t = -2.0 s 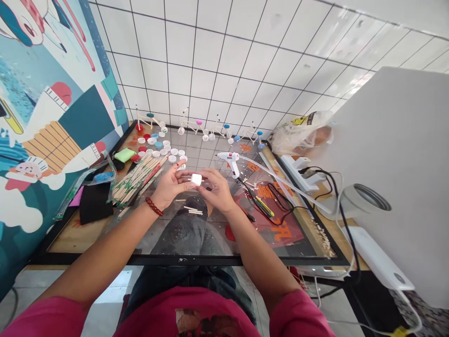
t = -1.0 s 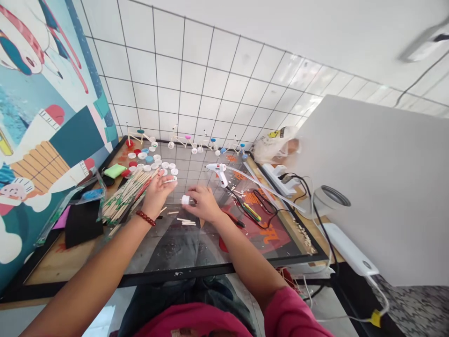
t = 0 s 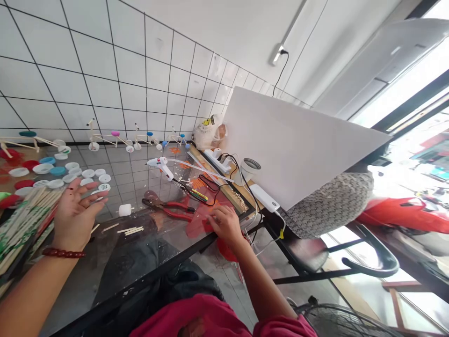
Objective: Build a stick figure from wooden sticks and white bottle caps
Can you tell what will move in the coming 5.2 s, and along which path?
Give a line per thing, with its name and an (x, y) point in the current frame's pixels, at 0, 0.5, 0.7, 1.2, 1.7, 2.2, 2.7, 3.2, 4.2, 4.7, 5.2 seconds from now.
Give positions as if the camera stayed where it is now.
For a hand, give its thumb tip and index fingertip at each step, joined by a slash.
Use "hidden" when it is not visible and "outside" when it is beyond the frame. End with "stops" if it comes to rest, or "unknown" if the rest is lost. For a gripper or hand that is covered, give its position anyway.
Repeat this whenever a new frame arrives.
clear green-printed chopstick wrapper: hidden hidden hidden hidden hidden hidden hidden hidden hidden (88, 187) (48, 209)
long wooden chopstick: hidden hidden hidden hidden hidden hidden hidden hidden hidden (85, 191) (44, 211)
left hand: (109, 203)/(85, 181) (107, 200)/(78, 179) (109, 201)/(79, 178) (111, 209)/(86, 180) (107, 208)/(82, 177) outside outside (41, 241)/(15, 206) (38, 218)/(18, 193) (80, 204)/(40, 171) (52, 219)/(3, 192)
right hand: (209, 216)/(210, 219) (185, 221)/(187, 221) (150, 224)/(152, 219) (123, 204)/(122, 200) (132, 208)/(128, 199) (125, 212)/(123, 205) (125, 229)/(120, 228) (133, 262)/(132, 267) (126, 256)/(129, 257) (111, 193)/(112, 189) (42, 196)/(62, 202)

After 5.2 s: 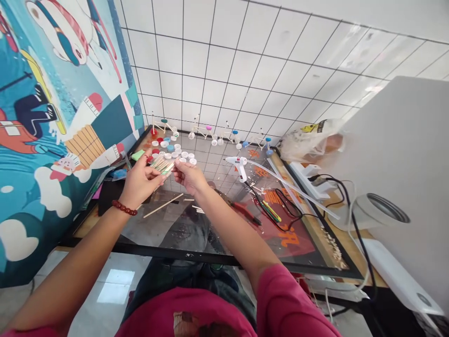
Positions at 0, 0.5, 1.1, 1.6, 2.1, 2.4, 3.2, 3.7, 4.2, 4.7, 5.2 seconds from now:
clear green-printed chopstick wrapper: (167, 168) (163, 172) (181, 174) (180, 174) (165, 159) (193, 181) (209, 181) (194, 183) (197, 210) (192, 193) (203, 197)
long wooden chopstick: (165, 169) (170, 172) (178, 176) (176, 178) (149, 168) (155, 174) (176, 193) (167, 194) stops
left hand: (168, 176)/(153, 151) (167, 174)/(139, 144) (168, 184)/(146, 156) (160, 195)/(133, 169) (151, 179)/(111, 146) (185, 186)/(174, 157) (201, 202)/(213, 189) (186, 195)/(194, 194) (196, 212)/(197, 226) (197, 208)/(204, 185) (201, 215)/(201, 188)
right hand: (168, 160)/(173, 167) (162, 165)/(168, 171) (193, 148)/(195, 156) (194, 148)/(190, 158) (169, 162)/(178, 149) (202, 169)/(196, 169) (199, 184)/(199, 187) (197, 192)/(193, 197) (194, 195)/(191, 202) (198, 193)/(196, 195) (219, 180)/(217, 183)

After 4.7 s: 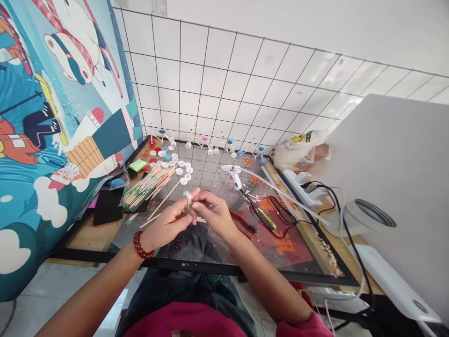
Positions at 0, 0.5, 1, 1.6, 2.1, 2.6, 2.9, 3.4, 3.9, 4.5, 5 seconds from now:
clear green-printed chopstick wrapper: (188, 201) (198, 205) (192, 200) (196, 202) (197, 201) (190, 203) (185, 207) (202, 190) hidden hidden hidden
left hand: (193, 216)/(200, 193) (197, 223)/(197, 196) (186, 213)/(200, 207) (188, 215)/(196, 226) (191, 214)/(192, 195) unknown
right hand: (194, 200)/(191, 203) (213, 188)/(211, 190) (200, 183)/(200, 186) (209, 188)/(208, 190) (216, 189)/(214, 190) (195, 215)/(188, 204) (197, 217)/(184, 205) (210, 200)/(200, 185) (206, 202)/(198, 189) stops

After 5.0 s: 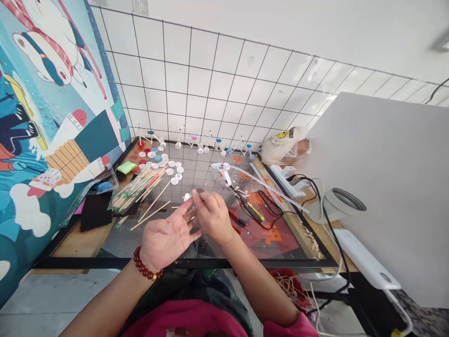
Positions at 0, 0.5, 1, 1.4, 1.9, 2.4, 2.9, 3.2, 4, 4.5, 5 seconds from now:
left hand: (172, 230)/(197, 199) (191, 201)/(195, 182) (188, 199)/(187, 176) unknown
right hand: (198, 203)/(190, 189) (307, 289)/(304, 285) unknown

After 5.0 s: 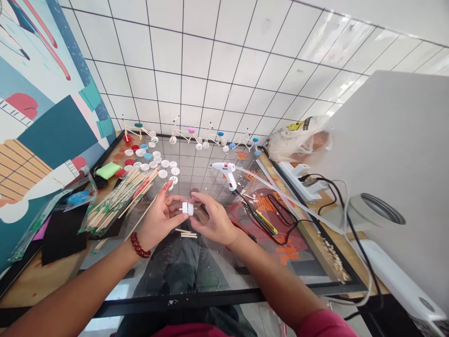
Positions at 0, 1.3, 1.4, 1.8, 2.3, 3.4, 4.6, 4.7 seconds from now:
joined white bottle caps: (187, 208) (181, 201) (176, 198) (172, 196) (169, 191) (186, 212) (167, 191) (166, 189)
white hot glue gun: (227, 172) (227, 172) (227, 172) (224, 169) (220, 181) (205, 196) (199, 206) (198, 205)
left hand: (188, 213)/(173, 181) (182, 205)/(172, 181) (177, 200)/(167, 178) (168, 195)/(167, 178) (167, 190)/(163, 181) (187, 208)/(185, 197) (166, 186)/(161, 185) (165, 185)/(160, 185)
right hand: (192, 216)/(191, 194) (195, 207)/(195, 200) (211, 194)/(214, 197) (224, 178)/(229, 175) (217, 188)/(216, 181) (185, 221)/(188, 204) (199, 216)/(198, 195) (198, 216)/(198, 195)

